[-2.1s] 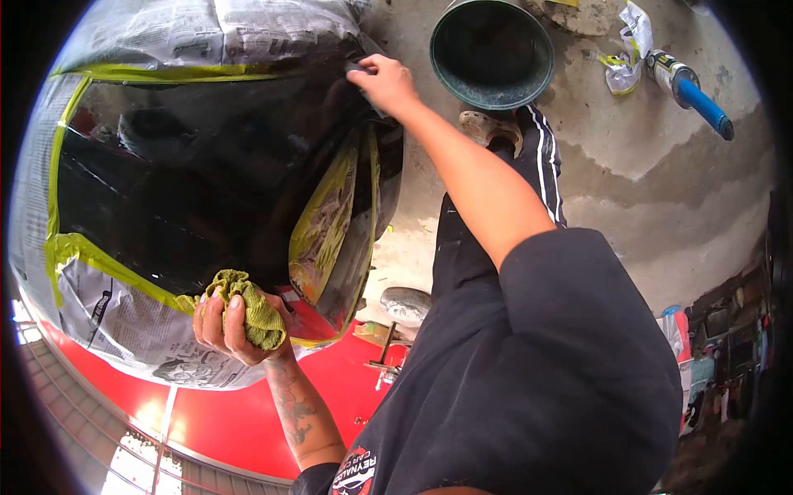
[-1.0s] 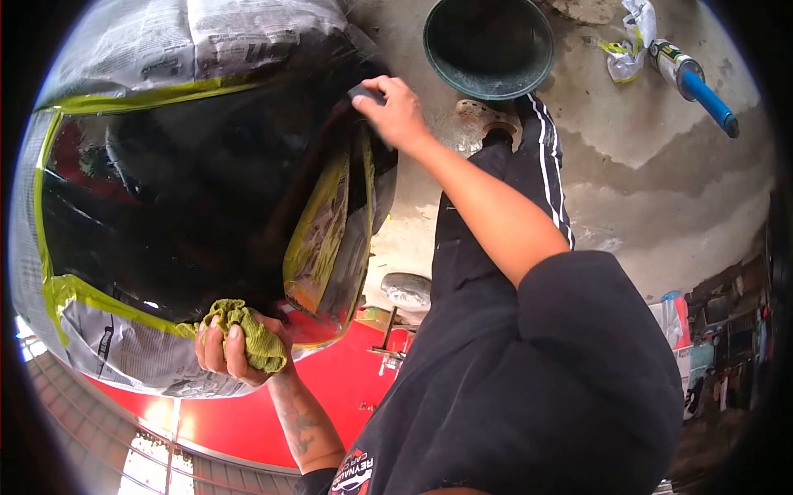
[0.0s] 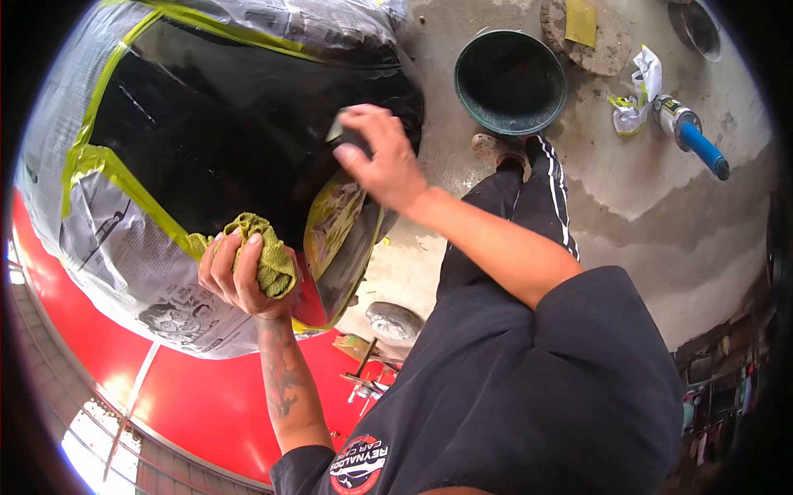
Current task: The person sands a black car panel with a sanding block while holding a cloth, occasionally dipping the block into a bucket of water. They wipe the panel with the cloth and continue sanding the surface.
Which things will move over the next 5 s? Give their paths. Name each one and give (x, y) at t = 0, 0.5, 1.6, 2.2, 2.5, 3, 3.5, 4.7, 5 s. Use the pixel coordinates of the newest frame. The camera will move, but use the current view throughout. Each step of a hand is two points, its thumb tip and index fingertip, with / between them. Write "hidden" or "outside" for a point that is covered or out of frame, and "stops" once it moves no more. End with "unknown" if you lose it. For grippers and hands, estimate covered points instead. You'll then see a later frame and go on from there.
yellow-green cloth: (264, 256) (263, 256) (262, 259) (272, 278) (299, 309) (314, 354) (290, 356) (353, 359) (364, 331)
green sanding block: (344, 131) (288, 183) hidden (214, 184) (253, 227) (322, 319) (326, 315) (369, 337) (389, 281)
dark sandpaper sheet: (352, 137) (295, 185) (127, 80) (223, 185) (261, 229) (325, 319) (327, 316) (369, 348) (377, 324)
left hand: (274, 238)/(252, 237) (281, 239)/(259, 239) (274, 244)/(253, 241) (278, 276)/(273, 271) (303, 307)/(298, 307) (319, 347)/(303, 358) (300, 354)/(286, 354) (368, 360)/(337, 347) (381, 335)/(369, 325)
right hand: (341, 154)/(345, 122) (290, 211)/(283, 174) (139, 86)/(131, 65) (223, 197)/(194, 172) (261, 235)/(233, 218) (330, 316)/(314, 323) (327, 314)/(321, 322) (348, 332)/(349, 329) (385, 281)/(376, 274)

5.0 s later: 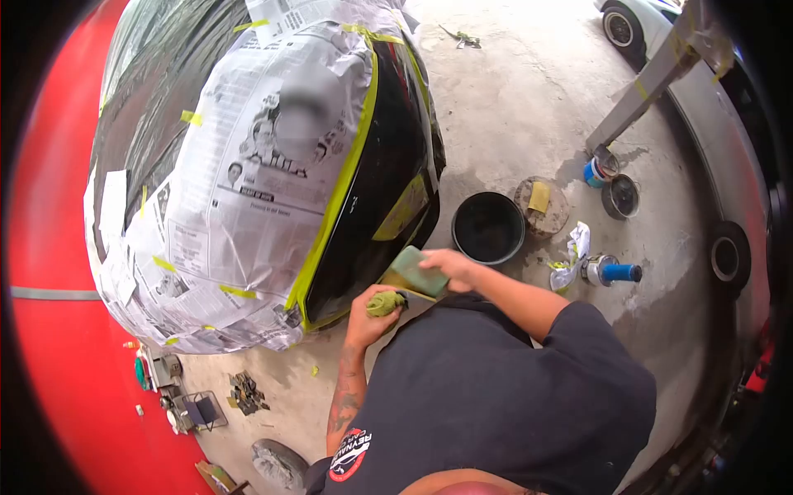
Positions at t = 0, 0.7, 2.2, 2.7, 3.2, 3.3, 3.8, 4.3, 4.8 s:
yellow-green cloth: (385, 302) (363, 313) (367, 431) (344, 450) (353, 444) (355, 443) (367, 436) (361, 429) (368, 407)
green sanding block: (419, 270) (459, 141) hidden (322, 315) (467, 136) (452, 85) (447, 123) (441, 158) (480, 167)
dark sandpaper sheet: (406, 291) (381, 304) (382, 424) hidden hidden hidden hidden (384, 430) (388, 408)
left hand: (401, 309)/(396, 293) (376, 309)/(367, 303) (379, 430)/(375, 429) (353, 447)/(350, 446) (363, 427)/(359, 424) (363, 422)/(360, 418) (378, 430)/(374, 427) (372, 425)/(364, 426) (379, 402)/(368, 404)
right hand: (419, 265)/(409, 263) (456, 144)/(451, 140) (407, 46)/(400, 32) (337, 323)/(314, 316) (469, 140)/(467, 127) (456, 91)/(453, 79) (426, 72)/(411, 58) (441, 171)/(438, 156) (481, 177)/(480, 163)

